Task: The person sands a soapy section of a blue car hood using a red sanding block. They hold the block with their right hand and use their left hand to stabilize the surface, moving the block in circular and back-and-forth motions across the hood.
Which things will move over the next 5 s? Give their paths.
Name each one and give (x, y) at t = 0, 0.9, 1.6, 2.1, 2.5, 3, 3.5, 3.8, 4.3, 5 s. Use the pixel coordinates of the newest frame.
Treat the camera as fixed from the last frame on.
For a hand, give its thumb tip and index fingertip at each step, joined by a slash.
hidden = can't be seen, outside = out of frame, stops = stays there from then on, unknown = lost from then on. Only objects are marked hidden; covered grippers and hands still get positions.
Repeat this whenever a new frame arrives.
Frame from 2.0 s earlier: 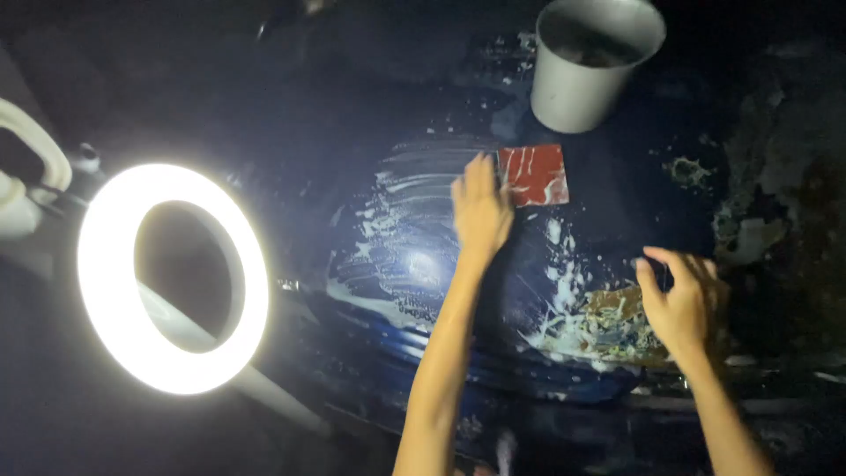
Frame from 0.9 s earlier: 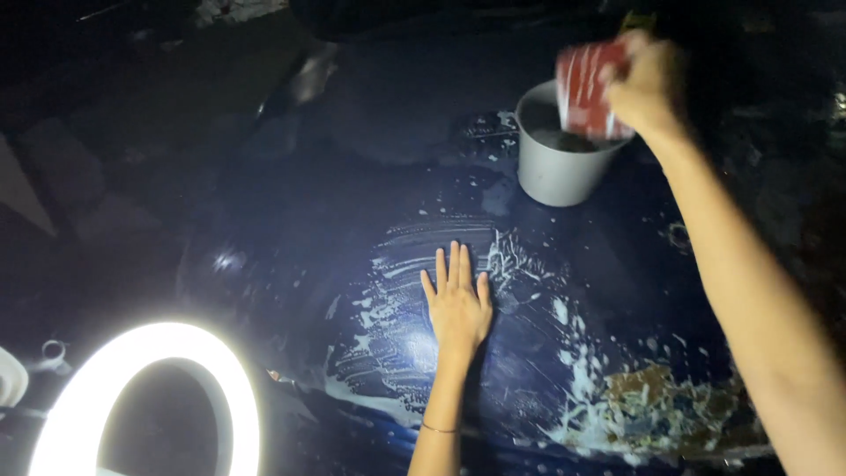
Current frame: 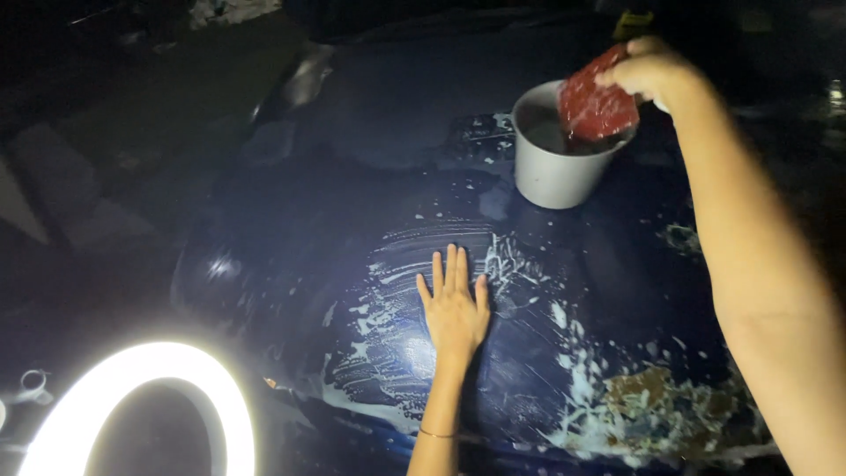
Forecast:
red sanding block: (598, 97) (559, 269) (561, 250) (555, 257) (532, 261) (541, 261) (536, 275) (697, 263) (713, 286) (641, 317)
left hand: (482, 277)/(461, 248) (488, 295)/(467, 266) (478, 295)/(469, 265) (481, 290)/(471, 260) (490, 284)/(476, 254) (488, 287)/(477, 257) (489, 293)/(478, 263) (484, 295)/(474, 266) (481, 301)/(471, 271) (480, 310)/(469, 279)
right hand: (597, 83)/(605, 70) (529, 301)/(535, 286) (519, 281)/(524, 248) (524, 289)/(516, 259) (498, 289)/(497, 253) (506, 283)/(505, 249) (502, 298)/(493, 267) (642, 259)/(669, 234) (655, 281)/(676, 252) (580, 315)/(604, 280)

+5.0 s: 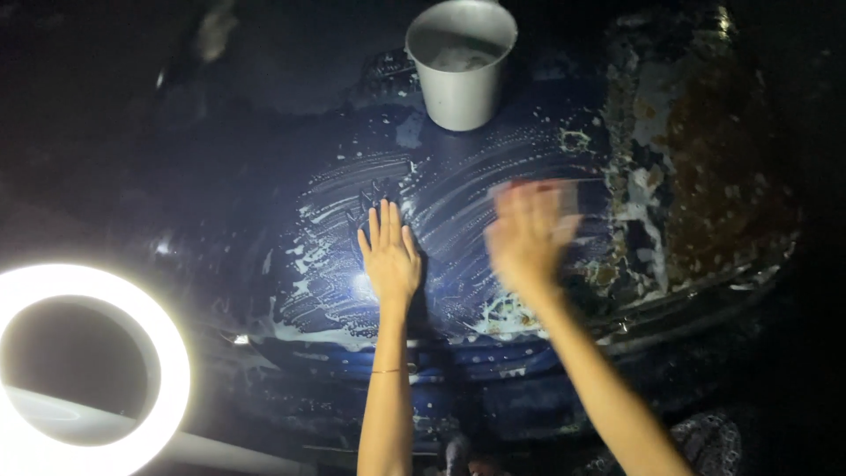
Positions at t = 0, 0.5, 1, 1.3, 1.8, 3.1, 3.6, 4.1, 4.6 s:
red sanding block: (534, 209) (544, 228) (567, 206) (496, 215) (466, 217) (614, 147) (465, 178) (436, 195) (422, 191)
left hand: (405, 229)/(394, 204) (405, 233)/(394, 207) (403, 232)/(394, 207) (400, 233)/(392, 208) (398, 233)/(392, 208) (392, 236)/(376, 212) stops
right hand: (492, 220)/(507, 185) (502, 244)/(514, 209) (529, 222)/(539, 190) (466, 242)/(462, 213) (444, 250)/(434, 221) (581, 141)/(597, 118) (443, 210)/(432, 182) (412, 222)/(402, 189) (393, 222)/(386, 190)

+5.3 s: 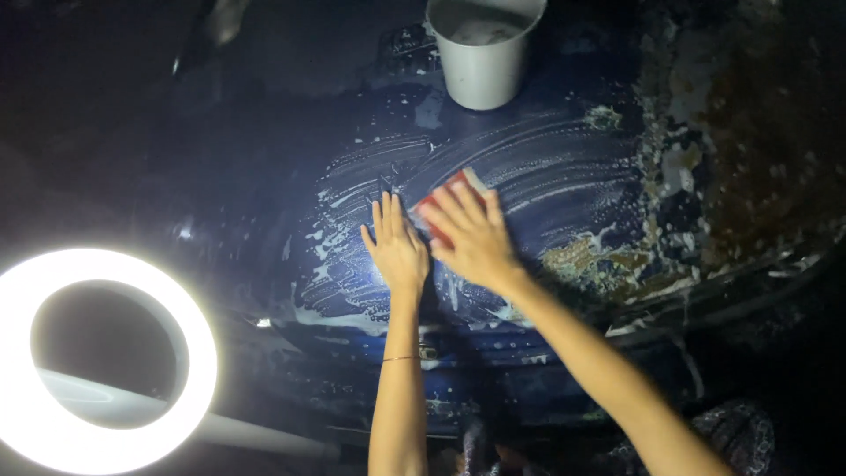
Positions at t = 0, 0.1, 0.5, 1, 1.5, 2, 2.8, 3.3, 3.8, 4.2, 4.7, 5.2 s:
red sanding block: (453, 206) (515, 183) (473, 224) (503, 222) (539, 228) (576, 247) (632, 265) (620, 285) (637, 288) (610, 285) (649, 275) (671, 261)
left hand: (406, 228)/(395, 196) (409, 228)/(398, 195) (410, 226)/(397, 194) (410, 223)/(397, 194) (412, 226)/(399, 199) (419, 230)/(403, 205) (449, 279)/(429, 253) stops
right hand: (434, 240)/(420, 207) (482, 211)/(475, 176) (452, 258)/(435, 222) (470, 245)/(467, 213) (502, 250)/(512, 211) (539, 270)/(546, 235) (596, 280)/(610, 246) (581, 301)/(596, 268) (597, 303)/(619, 277) (569, 303)/(591, 265) (609, 291)/(630, 261) (624, 275)/(648, 243)

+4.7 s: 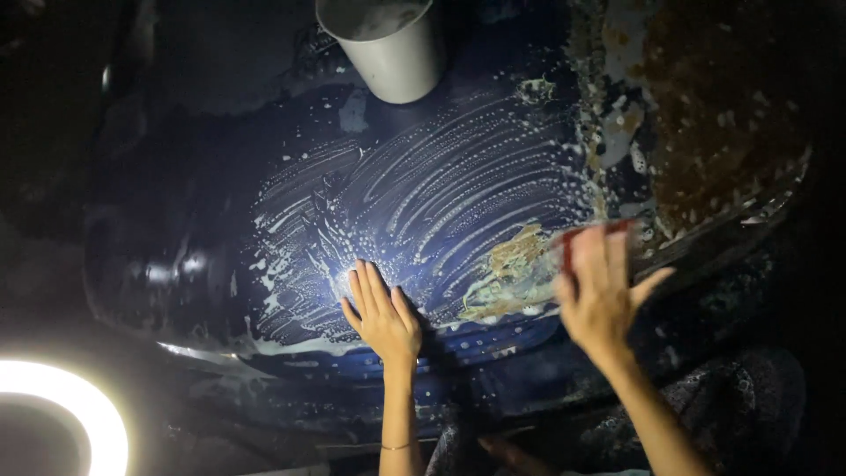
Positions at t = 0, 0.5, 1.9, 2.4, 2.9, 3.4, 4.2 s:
red sanding block: (596, 250) (614, 232) (495, 290) (517, 246) (549, 218) (557, 216) (566, 215)
right hand: (559, 272)/(575, 238) (570, 254)/(589, 217) (467, 334)/(468, 291) (484, 283)/(494, 241) (514, 241)/(527, 202) (517, 236)/(532, 201) (531, 231)/(547, 197)

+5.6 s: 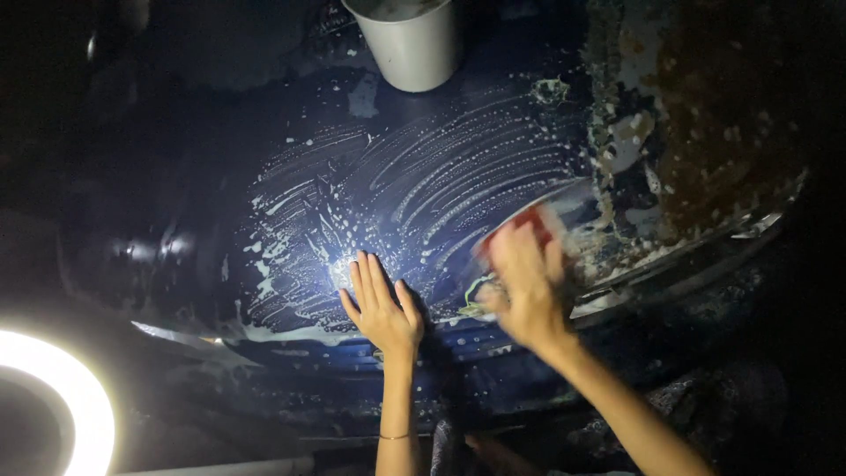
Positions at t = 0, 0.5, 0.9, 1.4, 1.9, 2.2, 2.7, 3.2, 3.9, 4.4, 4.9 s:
red sanding block: (521, 239) (490, 276) (494, 286) (528, 253) (578, 220) (511, 270) (547, 230) (562, 242) (538, 264) (564, 241) (535, 238)
right hand: (480, 294)/(494, 236) (457, 322)/(461, 277) (455, 343)/(464, 291) (501, 280)/(510, 245) (547, 243)/(560, 211) (488, 302)/(492, 267) (528, 257)/(534, 229) (529, 266)/(540, 232) (519, 297)/(526, 264) (540, 256)/(549, 223) (502, 264)/(519, 227)

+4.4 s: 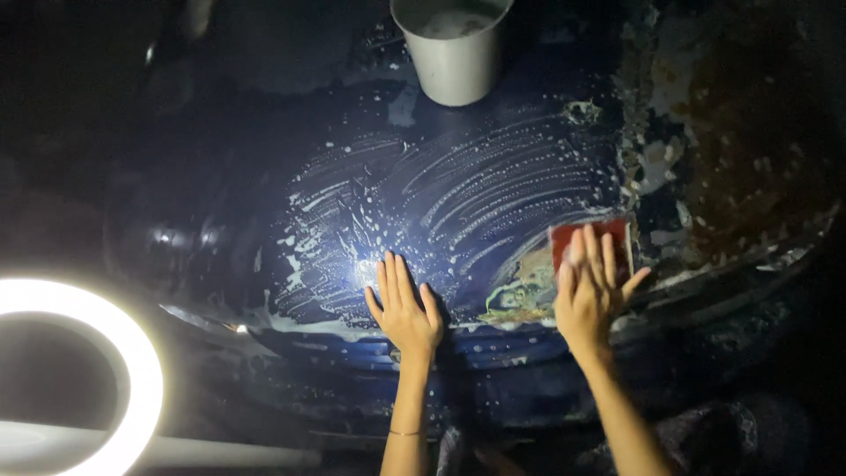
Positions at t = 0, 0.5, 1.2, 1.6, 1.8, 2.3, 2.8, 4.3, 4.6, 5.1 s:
red sanding block: (590, 251) (561, 246) (588, 251) (574, 244) (516, 278) (523, 283) (548, 257) (528, 269) (615, 227) (531, 263)
right hand: (564, 264)/(575, 233) (527, 270)/(545, 235) (560, 272)/(573, 241) (546, 264)/(553, 239) (476, 322)/(488, 281) (484, 332)/(492, 288) (530, 293)/(534, 266) (539, 307)/(514, 279) (582, 244)/(596, 217) (518, 288)/(510, 270)

